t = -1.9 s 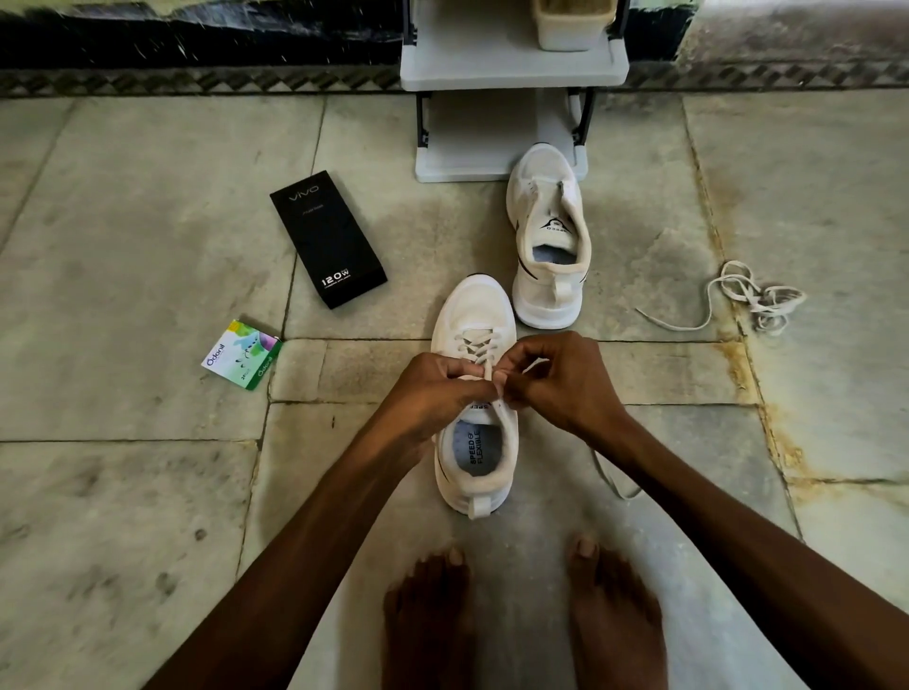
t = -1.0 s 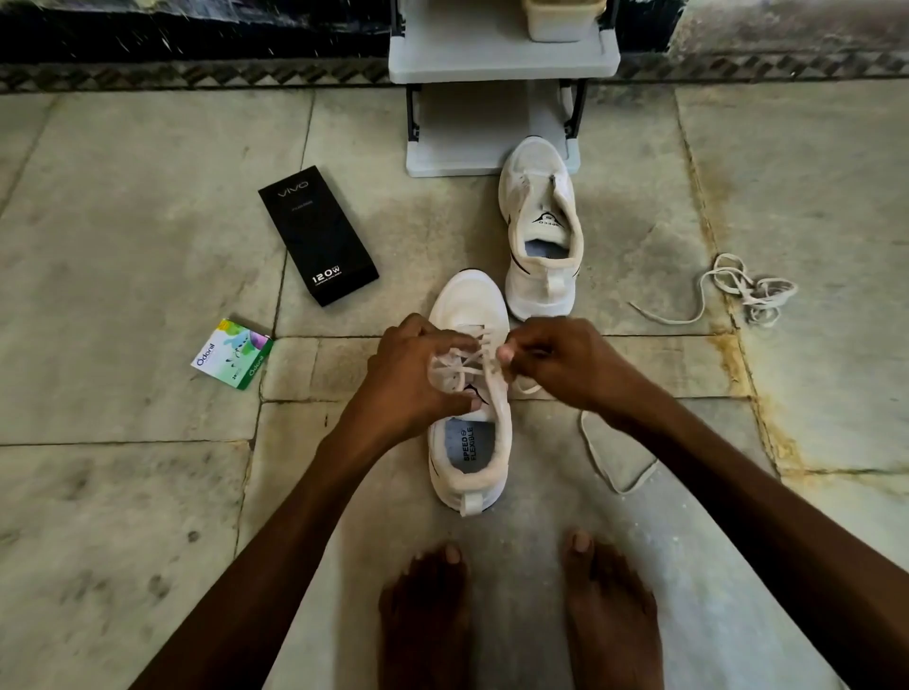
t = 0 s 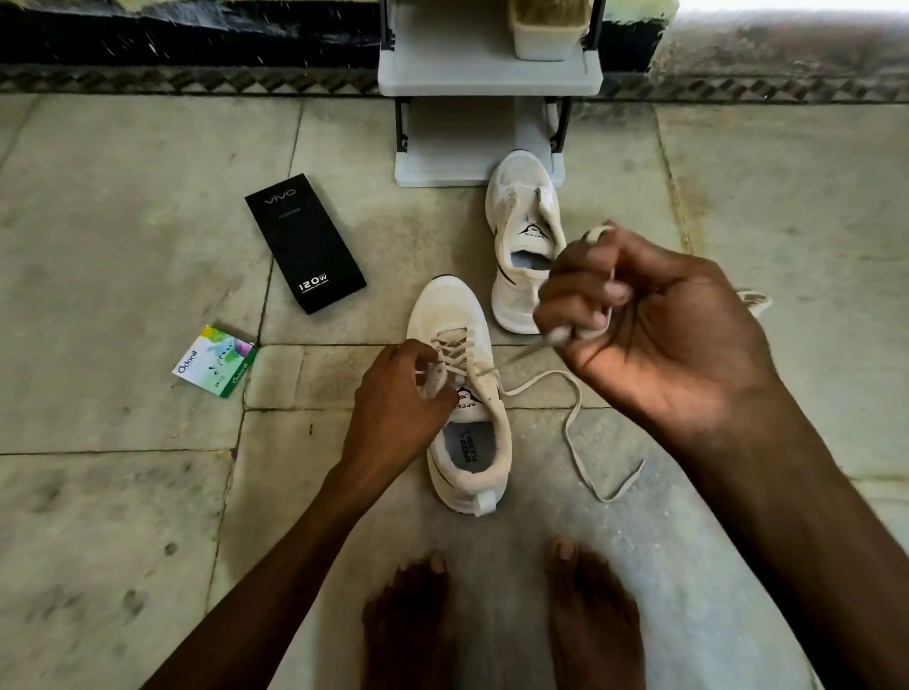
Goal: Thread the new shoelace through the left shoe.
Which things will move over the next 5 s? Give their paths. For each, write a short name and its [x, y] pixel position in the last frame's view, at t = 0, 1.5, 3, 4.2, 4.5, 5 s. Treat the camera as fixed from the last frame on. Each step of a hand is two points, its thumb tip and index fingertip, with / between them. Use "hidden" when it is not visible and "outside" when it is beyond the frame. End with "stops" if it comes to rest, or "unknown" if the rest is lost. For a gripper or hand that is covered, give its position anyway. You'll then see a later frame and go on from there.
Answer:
white sneaker: [462, 396] [462, 396] [450, 398] stops
white shoelace: [494, 370] [492, 376] [466, 343] [465, 364] [463, 358] [457, 365]
left hand: [455, 384]/[437, 355] [461, 376]/[453, 339] [436, 333]/[459, 320] [416, 378]/[436, 381] [428, 379]/[432, 381] [422, 358]/[422, 364]
right hand: [589, 238]/[612, 250] [505, 352]/[508, 385] [462, 346]/[460, 327] [447, 380]/[454, 391] [455, 384]/[466, 388] [448, 388]/[453, 382]

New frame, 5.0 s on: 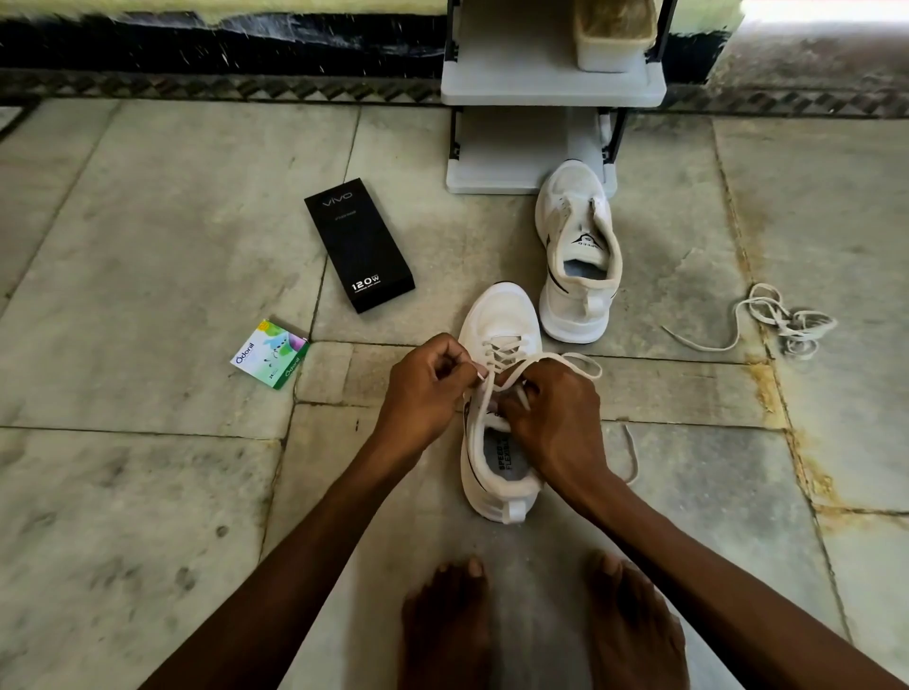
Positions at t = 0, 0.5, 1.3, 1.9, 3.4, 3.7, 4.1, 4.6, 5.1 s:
white sneaker: [496, 403] [500, 401] [499, 400] [501, 399] [512, 404] [525, 406] [529, 412] [512, 392] [515, 403]
white shoelace: [508, 370] [503, 365] [503, 363] [504, 360] [521, 381] [529, 389] [534, 394] [521, 379] [535, 382]
left hand: [474, 362]/[474, 367] [422, 277]/[426, 278] [440, 248]/[473, 268] [445, 313]/[460, 343] [517, 383]/[515, 356] [527, 381]/[524, 343] [533, 381]/[523, 345] [531, 400]/[496, 352] [546, 417]/[538, 379]
right hand: [498, 392]/[503, 387] [489, 397]/[524, 376] [494, 395]/[529, 382] [492, 394]/[540, 387] [532, 393]/[535, 396] [544, 398]/[539, 397] [532, 402]/[531, 393] [523, 404]/[531, 399] [544, 367]/[549, 373]

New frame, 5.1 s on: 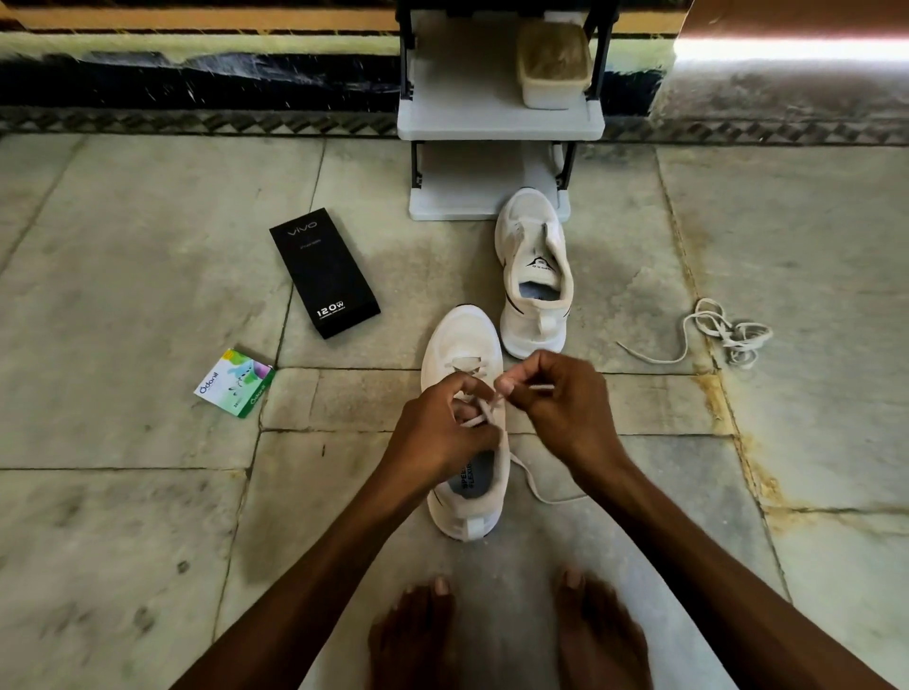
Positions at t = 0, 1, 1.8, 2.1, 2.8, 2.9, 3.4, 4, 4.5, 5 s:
white shoelace: [491, 398] [480, 375] [481, 398] [496, 394] [496, 382] [492, 387] [477, 394] [471, 392] stops
left hand: [504, 431]/[495, 395] [472, 421]/[477, 383] [464, 416]/[458, 384] [490, 400]/[492, 381] [469, 311]/[469, 279] [462, 334]/[455, 305] [461, 407]/[466, 412] [459, 423]/[438, 372] [438, 406]/[411, 367] [441, 411]/[436, 387]
right hand: [499, 383]/[504, 389] [497, 285]/[500, 317] [496, 405]/[503, 400] [501, 360]/[512, 403] [518, 428]/[530, 444] [503, 414]/[508, 420] [499, 389]/[496, 387] [474, 410]/[489, 404] [462, 415]/[480, 419] [458, 417]/[475, 420]

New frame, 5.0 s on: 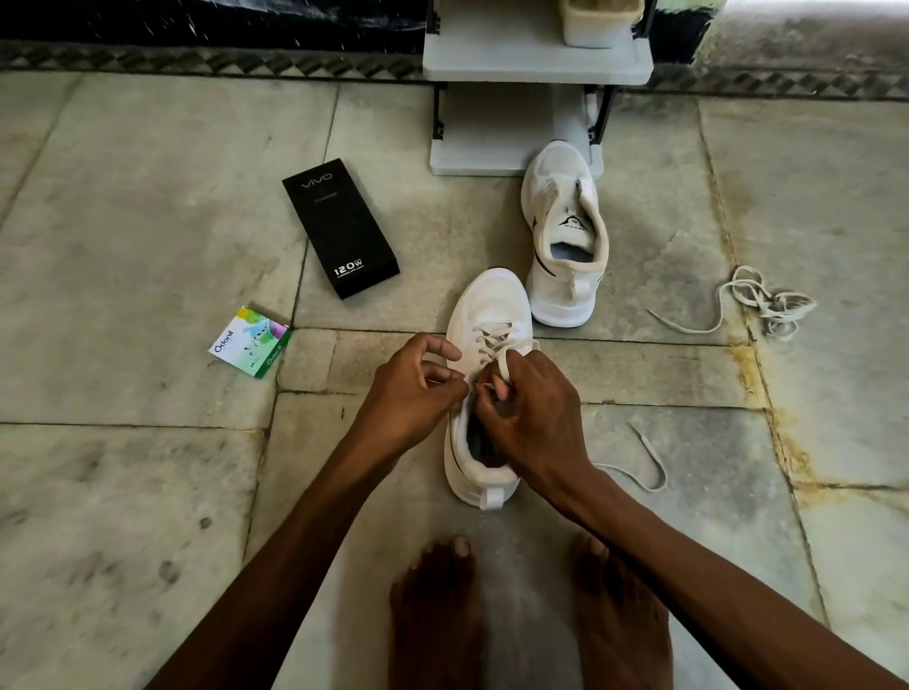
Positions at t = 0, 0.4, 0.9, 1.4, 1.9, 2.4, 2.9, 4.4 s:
white shoelace: [501, 353] [501, 353] [492, 352] [481, 364] [487, 365] [477, 355] [497, 360] [504, 369]
left hand: [466, 379]/[461, 354] [460, 365]/[475, 374] [469, 380]/[475, 379] [363, 285]/[368, 288] [453, 367]/[447, 388] [434, 268]/[427, 268] [492, 369]/[497, 371] [515, 395]/[529, 404]
right hand: [483, 385]/[502, 389] [486, 376]/[506, 383] [494, 375]/[492, 346] [481, 389]/[508, 344] [482, 390]/[527, 333] [480, 389]/[535, 335] [510, 401]/[522, 396] [525, 413]/[527, 393]

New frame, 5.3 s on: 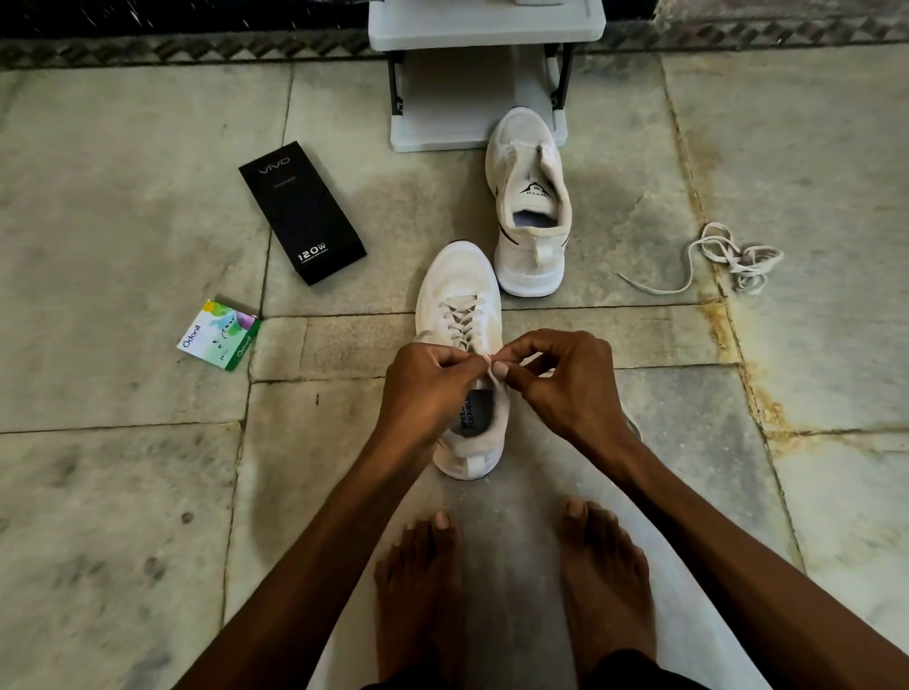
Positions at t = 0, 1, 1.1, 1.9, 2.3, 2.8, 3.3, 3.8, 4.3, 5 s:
white shoelace: [469, 334] [499, 350] [501, 347] [473, 341] [470, 344] [474, 342] [486, 347] [485, 322] [479, 322] [466, 334]
left hand: [486, 351]/[490, 367] [462, 362]/[480, 330] [461, 362]/[481, 330] [453, 356]/[453, 325] [460, 361]/[451, 332] [445, 361]/[450, 329] [470, 362]/[477, 332] [474, 228]/[484, 243] [464, 271]/[455, 221] [454, 373]/[439, 335]
right hand: [493, 363]/[496, 362] [524, 289]/[525, 314] [545, 251]/[546, 291] [474, 358]/[483, 347] [482, 368]/[496, 366] [494, 354]/[490, 344] [507, 309]/[511, 353] [527, 333]/[556, 352] [499, 350]/[497, 348] [459, 369]/[476, 356]

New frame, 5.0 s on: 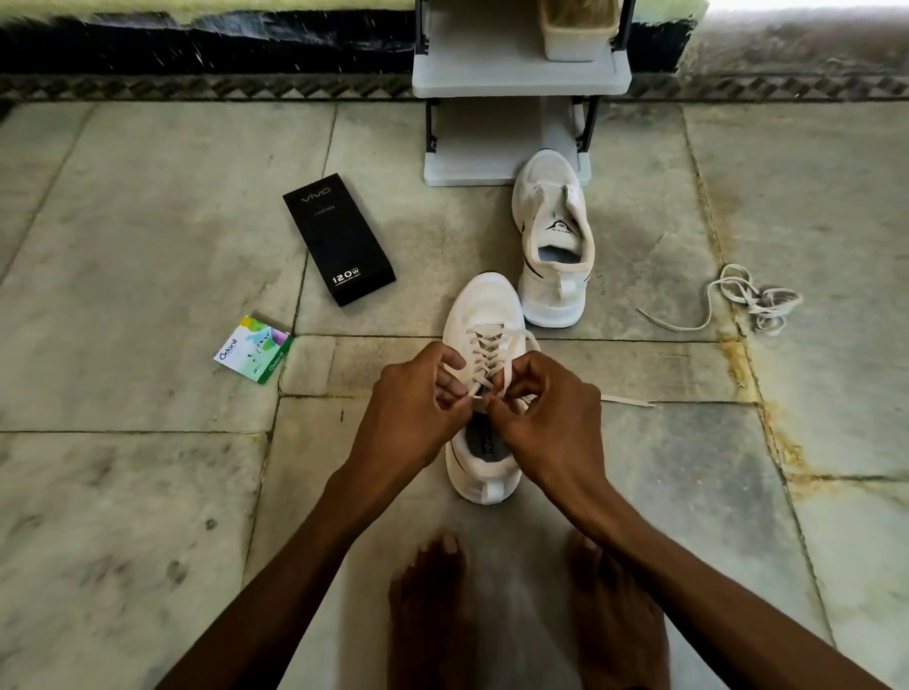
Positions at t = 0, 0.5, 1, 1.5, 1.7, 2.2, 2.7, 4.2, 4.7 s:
white sneaker: [484, 388] [478, 388] [479, 388] [480, 390] [481, 393] [484, 389] [487, 390] [474, 330] [474, 330]
white shoelace: [491, 361] [493, 356] [490, 355] [485, 366] [476, 376] [488, 372] [490, 364] [473, 306] [473, 267]
left hand: [478, 399]/[464, 362] [461, 396]/[453, 377] [456, 388]/[468, 385] [453, 373]/[452, 380] [337, 262]/[339, 268] [455, 386]/[448, 397] [449, 293]/[462, 334] [434, 281]/[449, 292] [421, 69]/[431, 68]
right hand: [483, 395]/[499, 384] [475, 391]/[485, 401] [477, 389]/[484, 389] [461, 395]/[497, 363] [467, 405]/[520, 365] [476, 408]/[538, 363] [470, 410]/[528, 365] [500, 311]/[515, 329] [518, 108]/[498, 91]

